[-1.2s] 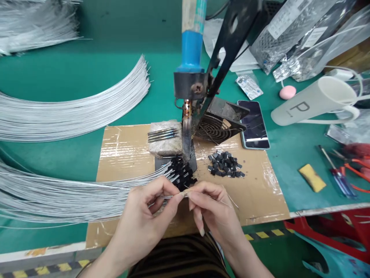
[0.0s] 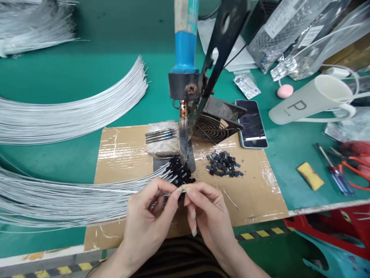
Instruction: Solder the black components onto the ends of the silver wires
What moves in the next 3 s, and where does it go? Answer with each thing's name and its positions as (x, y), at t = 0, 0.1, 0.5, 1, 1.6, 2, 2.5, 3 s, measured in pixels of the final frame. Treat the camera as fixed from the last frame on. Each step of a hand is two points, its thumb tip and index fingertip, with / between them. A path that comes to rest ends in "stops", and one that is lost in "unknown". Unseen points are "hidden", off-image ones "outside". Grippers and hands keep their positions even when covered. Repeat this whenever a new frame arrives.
pair of thin silver wires: (87, 191) (87, 190) (89, 191) (88, 193) (86, 193) (86, 192) (87, 193) (95, 190)
thin solder wire: (210, 199) (210, 199) (211, 201) (215, 204) (214, 202) (216, 199) (210, 199) (255, 192)
left hand: (175, 190)/(175, 197) (175, 189)/(175, 196) (175, 191)/(175, 195) (177, 191)/(178, 196) (176, 193)/(180, 199) (178, 192)/(181, 199) (177, 193)/(180, 197) (175, 187)/(175, 187)
right hand: (188, 188)/(183, 193) (190, 187)/(182, 191) (186, 192)/(182, 193) (187, 194)/(182, 193) (189, 193)/(186, 196) (191, 192)/(186, 197) (191, 191)/(186, 192) (255, 180)/(234, 177)

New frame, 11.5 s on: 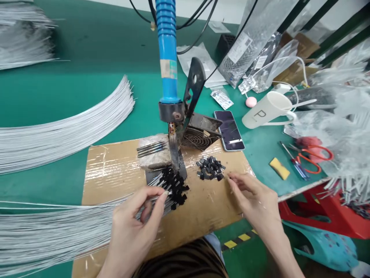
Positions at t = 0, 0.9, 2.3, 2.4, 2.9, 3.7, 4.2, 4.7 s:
pair of thin silver wires: (78, 206) (77, 204) (87, 199) (87, 199) (82, 199) (84, 199) (85, 196) (86, 192)
thin solder wire: (253, 198) (244, 204) (215, 212) (215, 212) (214, 210) (212, 213) (211, 209) (210, 204)
small black component: (226, 176) (214, 186) (180, 199) (180, 199) (177, 193) (177, 187) (177, 183) (176, 179)
left hand: (163, 195)/(163, 198) (166, 195)/(165, 198) (177, 200)/(178, 209) (177, 200)/(178, 209) (173, 192)/(173, 201) (174, 187)/(175, 193) (173, 184)/(174, 189) (173, 179)/(173, 183)
right hand: (230, 180)/(227, 178) (215, 187)/(214, 185) (183, 198)/(181, 197) (183, 198)/(182, 197) (204, 192)/(198, 175) (194, 199)/(200, 208) (192, 195)/(199, 204) (190, 190)/(197, 198)

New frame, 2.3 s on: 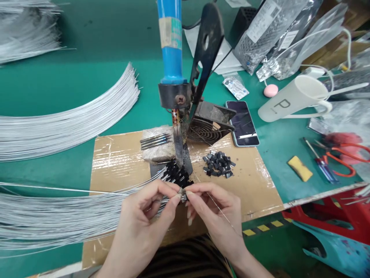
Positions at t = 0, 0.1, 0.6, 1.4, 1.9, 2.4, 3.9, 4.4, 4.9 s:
pair of thin silver wires: (87, 191) (86, 190) (83, 190) (84, 190) (86, 187) (86, 183) (88, 180) stops
thin solder wire: (222, 213) (222, 213) (220, 210) (218, 214) (217, 209) (216, 204) (216, 199) stops
small black component: (184, 196) (184, 196) (181, 189) (181, 183) (181, 178) (180, 174) (180, 169) stops
left hand: (181, 196)/(181, 206) (180, 196)/(181, 206) (176, 188)/(177, 197) (177, 183)/(178, 189) (177, 179)/(178, 185) (177, 174)/(177, 178) (176, 171)/(176, 175) stops
right hand: (187, 195)/(185, 194) (187, 195)/(185, 194) (211, 190)/(204, 171) (199, 196)/(205, 207) (197, 192)/(203, 202) (195, 187)/(202, 196) (194, 182)/(201, 192) stops

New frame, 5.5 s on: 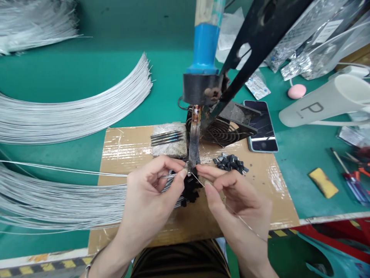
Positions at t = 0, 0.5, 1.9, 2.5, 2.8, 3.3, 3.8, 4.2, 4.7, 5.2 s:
thin solder wire: (230, 208) (230, 212) (229, 215) (228, 216) (228, 216) (228, 215) (227, 215) (227, 215) (240, 205) (231, 209)
right hand: (205, 184)/(211, 197) (205, 184)/(210, 198) (203, 188)/(208, 198) (203, 188)/(207, 198) (202, 188)/(207, 199) (202, 188)/(206, 197) (203, 187)/(205, 197) (202, 186)/(204, 196) (235, 179)/(217, 175) (213, 186)/(214, 198)

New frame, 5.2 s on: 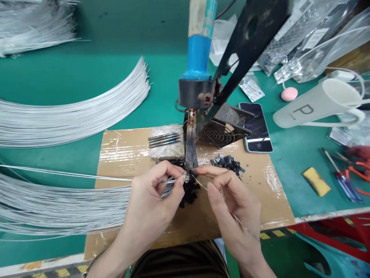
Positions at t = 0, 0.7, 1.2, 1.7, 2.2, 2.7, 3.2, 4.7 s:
pair of thin silver wires: (92, 177) (93, 175) (90, 174) (85, 174) (82, 174) stops
right hand: (210, 186)/(211, 198) (201, 186)/(205, 198) stops

